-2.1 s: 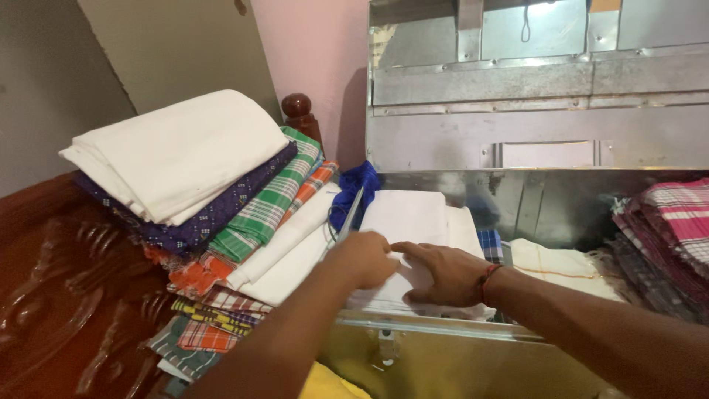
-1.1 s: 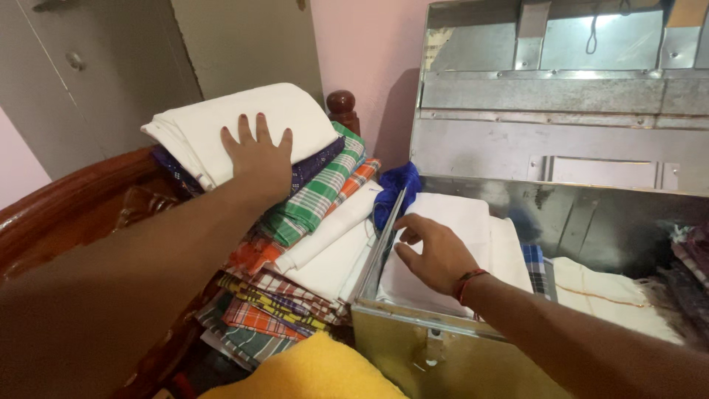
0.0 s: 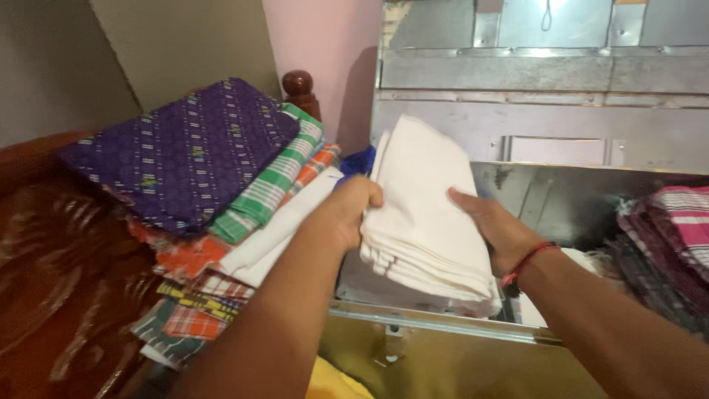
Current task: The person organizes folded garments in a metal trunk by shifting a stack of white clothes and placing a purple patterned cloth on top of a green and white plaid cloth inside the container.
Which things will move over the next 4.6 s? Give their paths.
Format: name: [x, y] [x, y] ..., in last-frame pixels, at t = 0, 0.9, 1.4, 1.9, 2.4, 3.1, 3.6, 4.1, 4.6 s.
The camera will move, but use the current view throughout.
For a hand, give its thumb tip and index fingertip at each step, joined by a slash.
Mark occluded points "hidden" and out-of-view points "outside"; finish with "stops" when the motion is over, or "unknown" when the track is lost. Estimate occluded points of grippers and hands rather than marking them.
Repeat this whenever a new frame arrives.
white folded cloth with thin maroon border: [425, 211] [463, 237] [479, 246] [485, 251] [484, 247] [482, 253] [481, 251] [534, 256] [562, 265]
left hand: [381, 198]/[397, 197] [410, 219]/[405, 211] [448, 226]/[425, 211] [483, 254]/[449, 195] [530, 264]/[521, 228] [482, 253]/[440, 223] [446, 241]/[435, 235] [415, 250]/[386, 229] [393, 233]/[373, 228]
right hand: [469, 172]/[431, 200] [509, 207]/[489, 214] [525, 243]/[528, 249] [533, 236]/[539, 249] [511, 238]/[515, 225] [508, 252]/[550, 222] [483, 255]/[503, 242] [642, 228]/[659, 232] [688, 261]/[703, 270]

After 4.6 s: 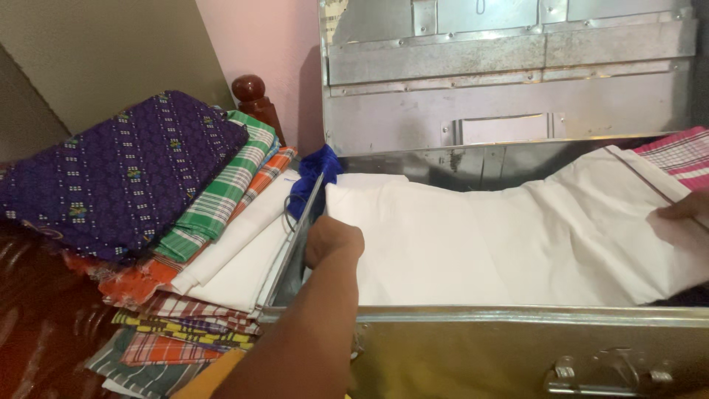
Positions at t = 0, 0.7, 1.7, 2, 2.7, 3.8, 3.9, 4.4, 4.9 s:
white folded cloth with thin maroon border: [504, 242] [514, 245] [430, 245] [406, 244] [431, 242] [377, 237] [378, 240] [374, 234] [357, 223]
left hand: [346, 230]/[327, 226] [337, 222]/[323, 220] [423, 224]/[411, 199] [423, 238]/[410, 225] [418, 235]/[403, 212] [338, 216]/[329, 215] [342, 220]/[329, 217] [352, 215]/[330, 198] [361, 195]/[347, 178]
right hand: [618, 224]/[633, 230] [610, 206]/[620, 212] [457, 206]/[448, 224] [496, 257]/[502, 265] [508, 214]/[517, 221] [422, 207]/[427, 216] [419, 208]/[425, 224] [403, 216]/[402, 224] [391, 200]/[404, 210]

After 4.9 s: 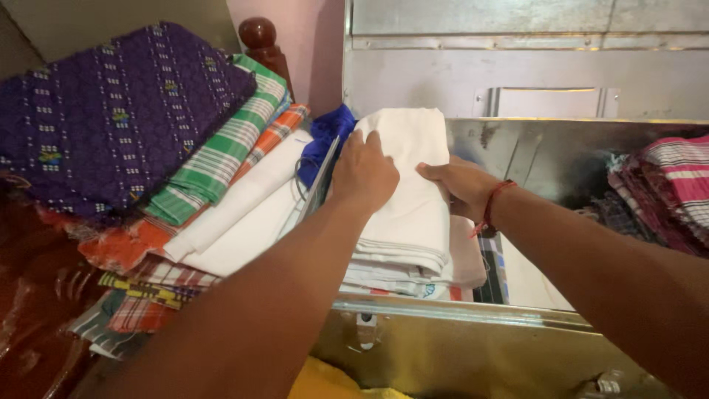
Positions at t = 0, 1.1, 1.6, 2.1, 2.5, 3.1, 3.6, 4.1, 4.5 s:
purple patterned shirt: [116, 120] [116, 120] [116, 120] [116, 120] [116, 120] [116, 120] [116, 120] [116, 120] [118, 92]
left hand: [391, 159]/[377, 138] [386, 165]/[378, 141] [383, 184]/[376, 154] [385, 219]/[374, 187] [392, 232]/[373, 192] [361, 265]/[373, 197] [366, 257]/[361, 213] [206, 150]/[183, 102] [194, 95]/[191, 91]
right hand: [424, 168]/[439, 180] [388, 191]/[392, 153] [374, 237]/[391, 179] [398, 294]/[385, 200] [402, 295]/[384, 197] [421, 285]/[387, 204] [412, 278]/[383, 220] [401, 284]/[377, 218] [394, 273]/[381, 217]

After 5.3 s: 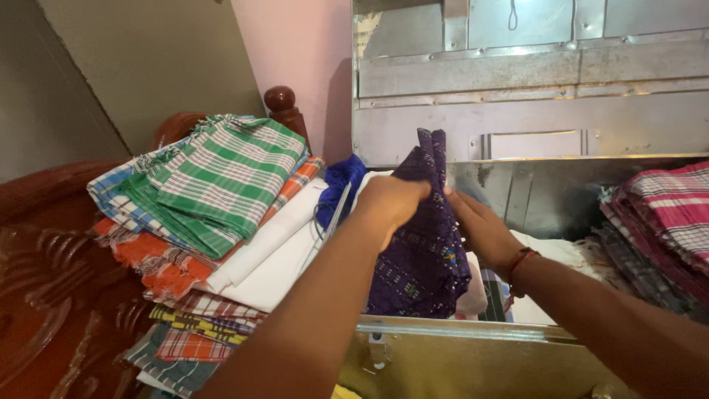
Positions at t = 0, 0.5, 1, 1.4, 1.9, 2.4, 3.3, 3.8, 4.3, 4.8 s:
purple patterned shirt: [421, 233] [438, 238] [429, 231] [415, 239] [399, 243] [395, 243] [403, 243] [396, 241] [405, 239] [399, 240]
left hand: [430, 181]/[413, 193] [452, 211]/[436, 214] [376, 180]/[373, 189] [330, 208]/[318, 193] [495, 260]/[433, 210] [452, 232]/[431, 216] [337, 215]/[326, 222] [332, 203]/[346, 211] [356, 172]/[382, 190] [418, 242]/[411, 236]
right hand: [446, 193]/[435, 193] [460, 200]/[444, 212] [450, 222]/[451, 212] [478, 220]/[475, 228] [483, 217]/[481, 217] [476, 204]/[481, 214] [463, 227]/[486, 203] [389, 283]/[375, 234] [486, 210]/[508, 206] [460, 236]/[461, 234]

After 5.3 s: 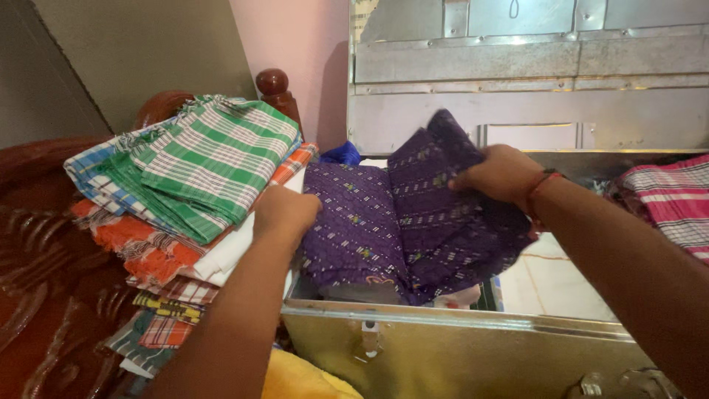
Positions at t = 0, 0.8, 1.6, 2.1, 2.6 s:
purple patterned shirt: [404, 222] [355, 203] [435, 223] [396, 234] [386, 237]
left hand: [312, 206]/[292, 200] [342, 168]/[336, 157] [396, 211]/[381, 193] [373, 215]/[349, 194] [394, 206]/[368, 188]
right hand: [449, 187]/[459, 181] [411, 196]/[400, 204] [459, 206]/[449, 210] [413, 220]/[404, 224] [395, 239]/[404, 229]

